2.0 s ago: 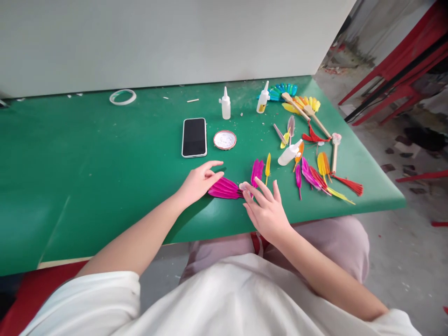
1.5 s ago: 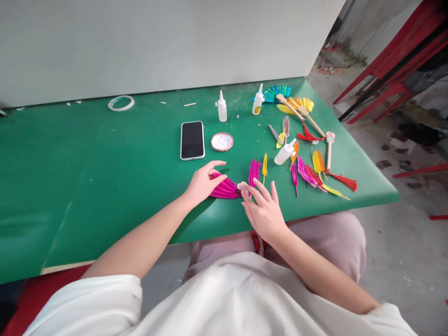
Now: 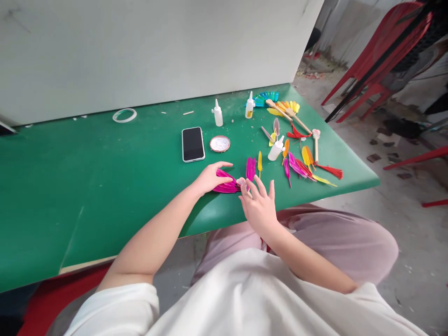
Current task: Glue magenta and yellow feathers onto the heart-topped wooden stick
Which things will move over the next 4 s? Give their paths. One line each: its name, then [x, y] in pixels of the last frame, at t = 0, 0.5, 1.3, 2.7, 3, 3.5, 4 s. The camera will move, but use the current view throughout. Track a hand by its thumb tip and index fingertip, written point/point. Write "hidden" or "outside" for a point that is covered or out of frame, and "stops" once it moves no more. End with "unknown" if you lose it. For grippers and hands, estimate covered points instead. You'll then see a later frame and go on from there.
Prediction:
left hand: [234, 180]/[233, 166] [233, 179]/[233, 168] [224, 166]/[224, 162] [223, 168]/[222, 157] [227, 169]/[223, 159] [223, 166]/[222, 159] [221, 164]/[220, 158]

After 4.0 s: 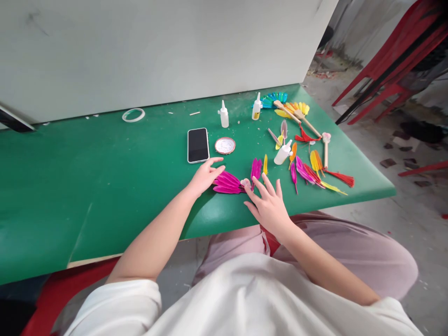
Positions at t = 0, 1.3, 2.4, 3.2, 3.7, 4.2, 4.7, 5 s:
single magenta feather: [293, 175] [293, 175] [277, 181] [278, 176] [278, 177] [278, 182] [273, 182] [273, 183]
left hand: [225, 166]/[224, 160] [254, 212]/[253, 188] [283, 201]/[288, 192] [283, 198]/[288, 193] [281, 198]/[285, 195] [281, 224]/[290, 223] [265, 226]/[272, 220] [250, 221]/[259, 217]
right hand: [247, 202]/[244, 184] [312, 175]/[316, 188] [317, 176]/[317, 178] [324, 164]/[324, 163] [322, 160]/[319, 166] [298, 175]/[299, 171] [278, 188]/[269, 176] [278, 188]/[265, 177]

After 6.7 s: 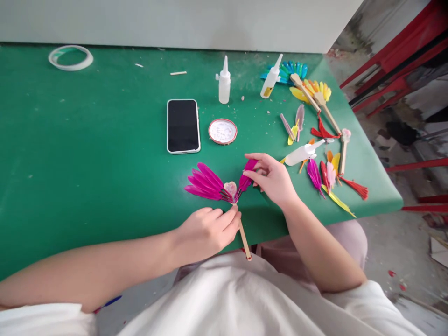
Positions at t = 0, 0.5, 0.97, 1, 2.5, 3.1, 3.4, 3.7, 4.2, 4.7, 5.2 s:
long lemon-yellow feather: [339, 203] [339, 203] [339, 203] [339, 203] [339, 203] [339, 203] [325, 200] [312, 198] [318, 203] [289, 189] [286, 196]
bunch of magenta feathers: [314, 175] [314, 175] [314, 175] [314, 175] [314, 175] [314, 175] [314, 174] [297, 175] stops
light pink feather: [331, 174] [331, 174] [331, 174] [331, 174] [331, 174] [331, 174] [323, 172] [337, 159] [311, 169] stops
red feather: [324, 174] [324, 174] [324, 174] [324, 174] [324, 174] [324, 174] [318, 171] [318, 160] [315, 167] stops
left hand: [233, 227]/[238, 217] [229, 225]/[236, 214] [231, 227]/[236, 216] [231, 227]/[236, 216] [226, 224]/[235, 215] stops
right hand: [246, 173]/[245, 157] [243, 175]/[242, 149] [247, 169]/[247, 147] [247, 168]/[247, 147] [244, 169]/[245, 149] [339, 183]/[339, 179] [324, 189]/[322, 185] [321, 176]/[318, 175] [346, 183]/[343, 178] [307, 194]/[302, 192] [245, 162]/[239, 160]

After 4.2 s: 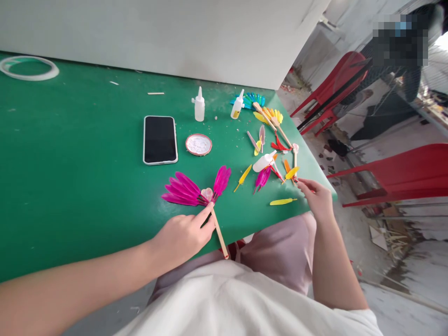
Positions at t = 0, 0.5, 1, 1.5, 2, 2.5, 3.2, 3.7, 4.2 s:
single magenta feather: [224, 181] [224, 181] [222, 182] [228, 187] [254, 197] stops
pale yellow feather: [258, 147] [258, 147] [258, 147] [258, 147] [258, 147] [258, 147] [258, 147] [255, 145] [263, 122]
golden yellow feather: [291, 173] [291, 173] [291, 173] [291, 173] [291, 173] [288, 170] [273, 138] [280, 136] [291, 133]
long lemon-yellow feather: [281, 202] [258, 192] [254, 194] stops
left hand: [204, 226]/[213, 218] [203, 225]/[212, 217] [204, 227]/[213, 217] [204, 226]/[213, 217] [204, 226]/[213, 217] [204, 225]/[217, 216] [205, 225]/[216, 216] [207, 224]/[216, 215] [213, 195]/[218, 176]
right hand: [297, 183]/[296, 180] [271, 194]/[268, 193] [219, 171]/[214, 169] [234, 177]/[228, 172] [295, 172]/[295, 163] [296, 165]/[293, 165] [279, 141]/[273, 137] [262, 144]/[261, 145] [264, 145]/[273, 149]

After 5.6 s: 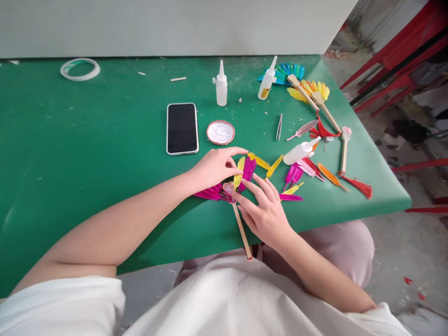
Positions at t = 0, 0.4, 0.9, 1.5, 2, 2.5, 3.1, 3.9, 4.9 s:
pale yellow feather: [239, 171] [240, 170] [240, 167] [227, 147] [227, 144] [237, 156] [237, 149] stops
golden yellow feather: [260, 161] [260, 161] [260, 161] [255, 155] [263, 135] [253, 157] [247, 157] [242, 164] [242, 164]
left hand: [244, 171]/[249, 152] [243, 171]/[250, 149] [243, 167]/[250, 146] [232, 143]/[232, 140] [232, 137]/[233, 136] [244, 152]/[244, 151] [235, 143]/[234, 122] [245, 169]/[243, 130] [245, 167]/[249, 137]
right hand: [245, 208]/[230, 194] [245, 207]/[231, 192] [246, 207]/[232, 194] [263, 159]/[265, 162] [272, 143]/[267, 140] [261, 147]/[243, 124] [252, 150]/[236, 132] [253, 179]/[240, 175] [258, 190]/[242, 188]

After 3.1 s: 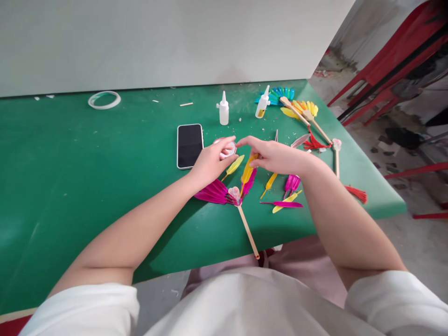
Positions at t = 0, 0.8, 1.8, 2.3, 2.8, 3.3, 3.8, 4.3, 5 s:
golden yellow feather: [249, 169] [245, 175] [244, 175] [244, 175] [242, 176] [242, 177] [242, 177] [234, 184] [256, 221]
white glue bottle: [295, 164] [295, 164] [295, 164] [295, 164] [295, 164] [295, 164] [295, 164] [295, 164] [295, 139]
left hand: [238, 157]/[236, 139] [247, 179]/[244, 145] [247, 177]/[249, 151] [248, 178]/[250, 154] [246, 175]/[250, 154] [245, 174]/[250, 154] [246, 179]/[251, 156] [239, 181]/[243, 178] [250, 209]/[264, 210]
right hand: [253, 163]/[238, 147] [255, 188]/[243, 184] [260, 198]/[246, 197] [252, 203]/[236, 201] [249, 205]/[237, 201] [247, 204]/[237, 203] [248, 204]/[237, 203] [299, 179]/[314, 160] [304, 144]/[294, 133]

